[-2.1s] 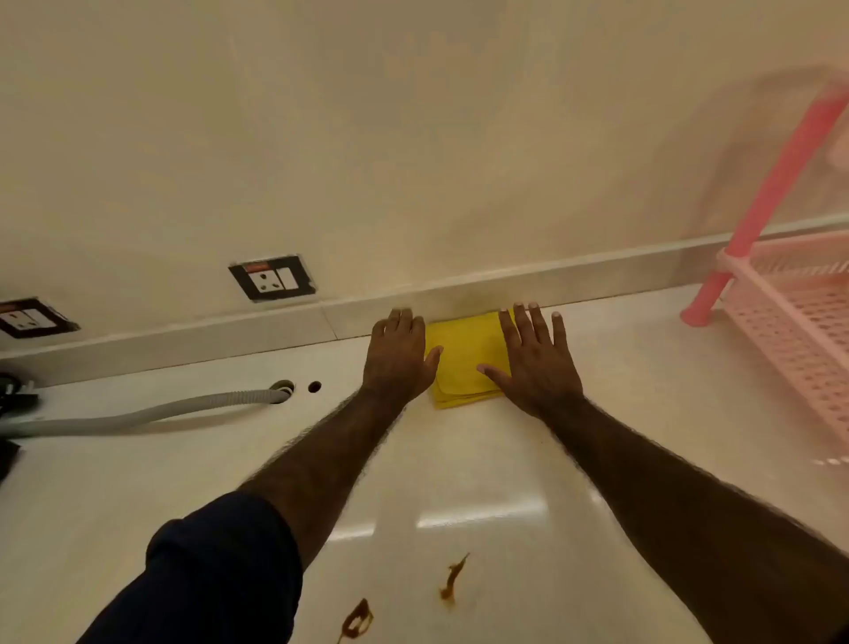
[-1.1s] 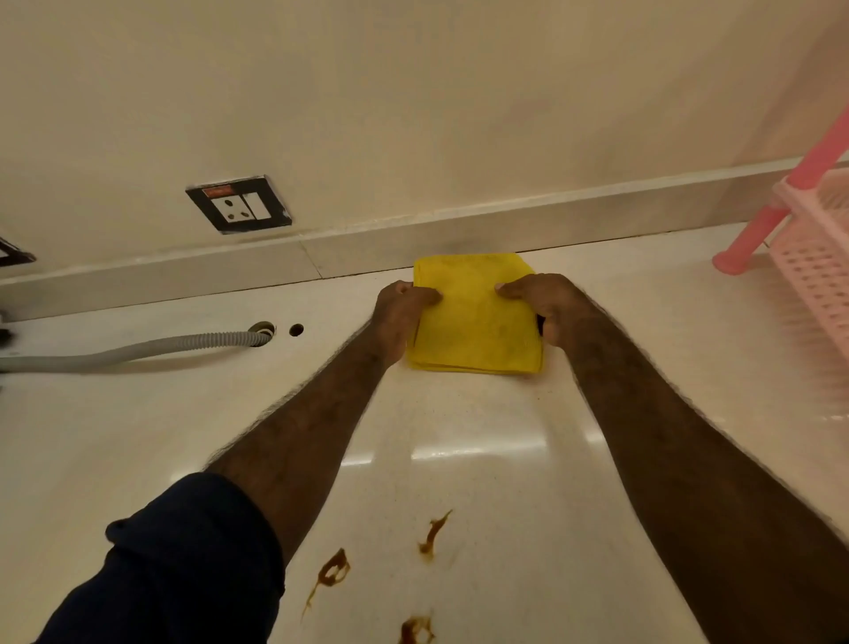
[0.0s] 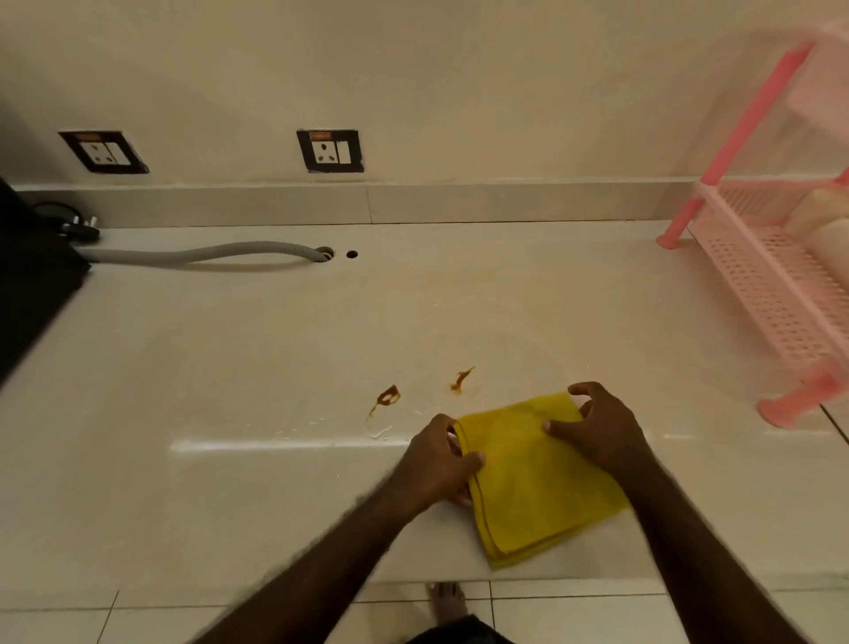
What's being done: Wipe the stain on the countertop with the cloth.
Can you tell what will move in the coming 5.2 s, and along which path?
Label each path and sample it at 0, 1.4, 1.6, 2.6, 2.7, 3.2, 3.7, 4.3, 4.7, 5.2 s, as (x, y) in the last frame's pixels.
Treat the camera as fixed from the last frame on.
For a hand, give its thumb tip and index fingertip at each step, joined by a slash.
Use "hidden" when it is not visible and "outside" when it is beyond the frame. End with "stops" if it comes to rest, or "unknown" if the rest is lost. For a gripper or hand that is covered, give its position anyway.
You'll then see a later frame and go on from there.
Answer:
folded yellow cloth: (535, 475) (506, 453) (487, 485) (489, 407) (503, 432) (484, 490) (497, 445) (460, 415) (469, 496) (510, 402)
left hand: (482, 454)/(461, 430) (339, 467)/(301, 430) stops
right hand: (544, 425)/(570, 395) (452, 451)/(489, 397) (422, 496)/(461, 425) (456, 433)/(456, 367) (466, 458)/(465, 387) (437, 499)/(465, 422) (438, 444)/(481, 390) (409, 429)/(434, 367) (406, 503)/(450, 431) (454, 393)/(495, 351)

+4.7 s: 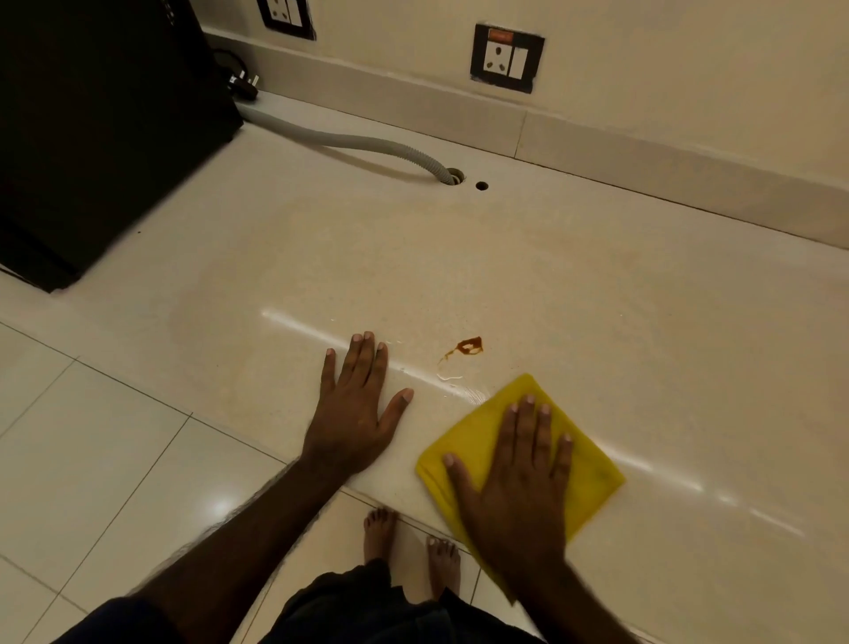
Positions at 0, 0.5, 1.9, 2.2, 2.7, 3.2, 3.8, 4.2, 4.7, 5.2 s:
folded yellow cloth: (520, 479) (602, 405) (415, 453) (361, 381) (384, 334) (389, 324) (465, 371) (376, 337) (357, 368) (497, 406)
left hand: (403, 393)/(379, 343) (404, 392)/(379, 342) (450, 454)/(458, 395) (396, 376)/(398, 329) (418, 321)/(392, 290) (427, 307)/(390, 282) (503, 376)/(499, 326) (412, 330)/(398, 287) (402, 346)/(365, 316) (541, 410)/(527, 353)
right hand: (454, 455)/(524, 407) (542, 371)/(606, 345) (651, 441)/(668, 412) (650, 439)/(666, 411) (644, 438)/(657, 413) (637, 434)/(649, 416) (641, 438)/(655, 422) (637, 436)/(653, 421) (636, 435)/(651, 419) (650, 436)/(672, 417)

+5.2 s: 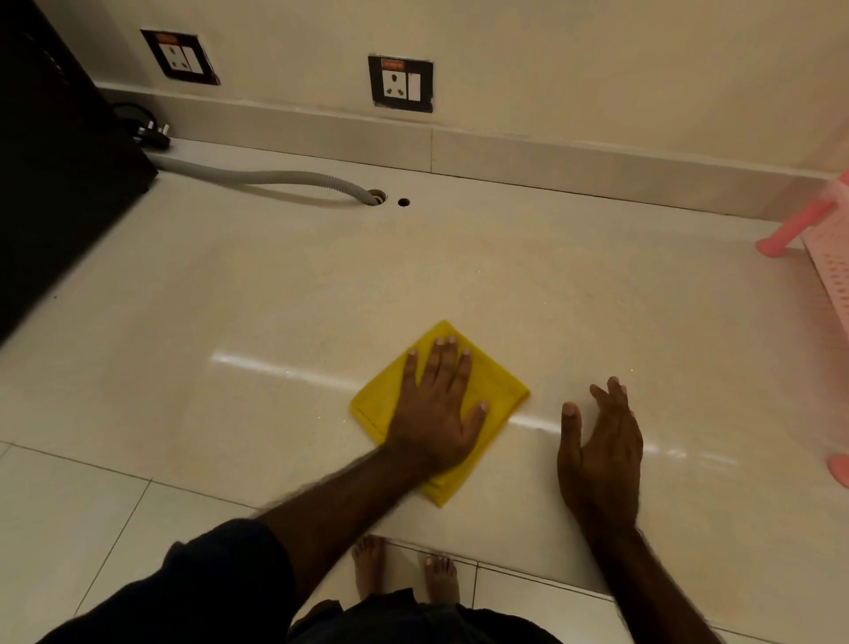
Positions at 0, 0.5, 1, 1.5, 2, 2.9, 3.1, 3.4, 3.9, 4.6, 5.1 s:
folded yellow cloth: (440, 408) (275, 377) (408, 380) (450, 427) (458, 337) (451, 390) (428, 362) (324, 349) (302, 407) (542, 437) (387, 364)
left hand: (480, 404)/(461, 353) (313, 355)/(277, 327) (445, 363)/(412, 327) (433, 394)/(426, 364) (319, 398)/(312, 368) (408, 384)/(421, 344) (380, 363)/(388, 324) (286, 365)/(278, 327) (277, 426)/(261, 385) (496, 441)/(515, 388) (337, 386)/(342, 339)
right hand: (576, 409)/(596, 388) (572, 409)/(589, 387) (568, 410)/(579, 390) (470, 415)/(471, 387) (408, 337)/(448, 304) (432, 383)/(456, 342) (405, 355)/(427, 316) (302, 352)/(313, 308) (293, 420)/(288, 357) (513, 443)/(552, 397) (351, 380)/(372, 325)

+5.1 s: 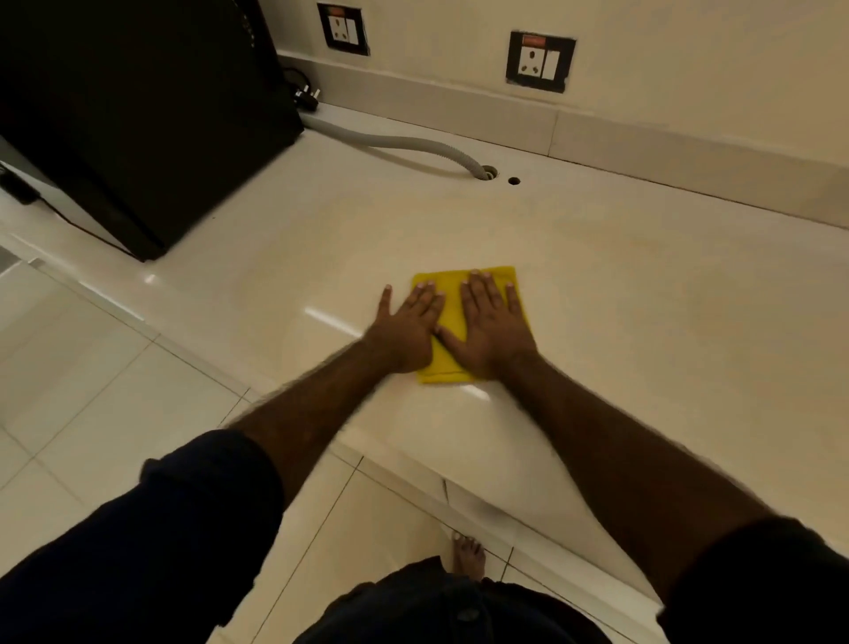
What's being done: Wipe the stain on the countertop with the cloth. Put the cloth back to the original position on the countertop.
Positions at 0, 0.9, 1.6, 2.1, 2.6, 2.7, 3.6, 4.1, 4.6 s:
folded yellow cloth: (468, 324) (549, 391) (485, 399) (466, 426) (565, 491) (565, 500) (573, 502) (564, 493) (609, 356)
left hand: (420, 334)/(432, 293) (515, 397)/(532, 353) (449, 407)/(459, 358) (447, 440)/(449, 379) (538, 493)/(550, 427) (539, 488)/(544, 430) (509, 536)/(502, 535) (502, 506)/(511, 505) (550, 316)/(551, 317)
right hand: (434, 330)/(462, 286) (530, 397)/(559, 343) (458, 407)/(491, 356) (454, 442)/(483, 382) (536, 514)/(591, 456) (531, 516)/(591, 462) (557, 442)/(587, 392) (573, 421)/(581, 413) (673, 321)/(663, 312)

